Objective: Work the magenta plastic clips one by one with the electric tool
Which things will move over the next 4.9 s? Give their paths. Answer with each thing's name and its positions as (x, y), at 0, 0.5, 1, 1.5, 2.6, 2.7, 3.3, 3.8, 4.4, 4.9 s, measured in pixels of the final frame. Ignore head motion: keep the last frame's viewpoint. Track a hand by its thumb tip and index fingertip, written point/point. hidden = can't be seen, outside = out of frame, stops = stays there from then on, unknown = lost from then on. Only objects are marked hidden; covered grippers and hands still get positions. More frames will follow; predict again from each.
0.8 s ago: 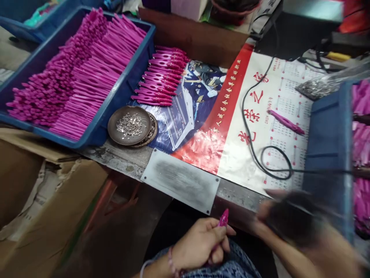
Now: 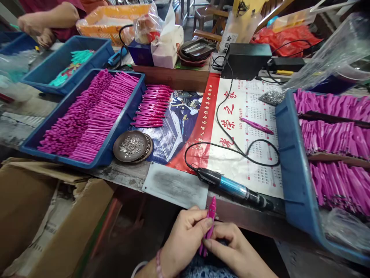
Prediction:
black and blue corded electric screwdriver: (232, 188) (232, 188) (232, 188) (230, 185) (254, 185) (254, 186) (249, 188) (291, 199) outside (287, 193)
magenta plastic clip: (209, 225) (211, 225) (209, 228) (206, 218) (222, 200) (223, 200) (220, 207) (219, 159) (262, 127) (261, 119)
left hand: (213, 216)/(209, 238) (212, 218)/(205, 235) (208, 221)/(218, 225) (212, 215)/(215, 212) (212, 206)/(224, 198) (212, 206)/(224, 196) (225, 210)/(221, 210) (225, 161)/(225, 164) (261, 127)/(261, 127) (254, 186)/(258, 182)
right hand: (202, 240)/(212, 256) (203, 235)/(219, 254) (213, 246)/(213, 261) (232, 203)/(232, 189) (247, 198)/(233, 176) (245, 198)/(232, 177) (239, 196)/(229, 178) (333, 235)/(294, 239) (317, 198)/(290, 207) (296, 193)/(271, 170)

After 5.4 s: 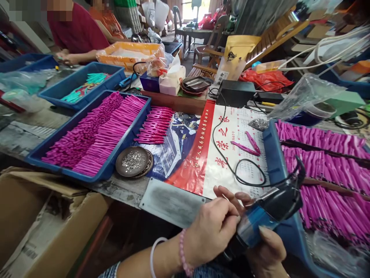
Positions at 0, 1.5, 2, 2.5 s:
black and blue corded electric screwdriver: hidden (272, 212) (280, 217) (265, 205)
left hand: (236, 218)/(241, 223) (152, 143)/(157, 142) (153, 141)/(154, 141) (168, 144)/(168, 139)

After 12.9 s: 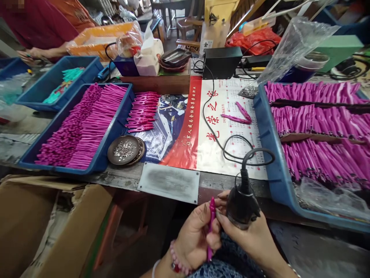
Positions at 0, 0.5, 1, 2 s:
black and blue corded electric screwdriver: (243, 207) (245, 206) (244, 203) (255, 211)
magenta plastic clip: (211, 228) (211, 226) (212, 225) (208, 215)
left hand: (209, 206)/(217, 212) (210, 205)/(218, 215) (211, 203)/(221, 211) (214, 212)/(213, 216)
right hand: (217, 212)/(220, 199) (218, 211)/(221, 200) (219, 210)/(221, 198) (229, 214)/(231, 204)

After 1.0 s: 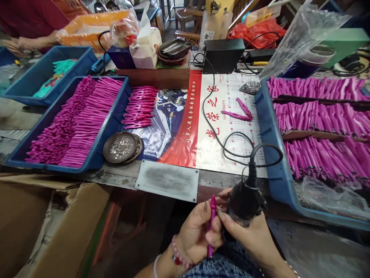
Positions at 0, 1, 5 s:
black and blue corded electric screwdriver: (245, 202) (255, 210) hidden
magenta plastic clip: (212, 225) (207, 214) (207, 209)
left hand: (211, 203)/(220, 210) (213, 210)/(211, 214) (212, 206)/(216, 216)
right hand: (219, 210)/(221, 197) (229, 213)/(230, 202) unknown

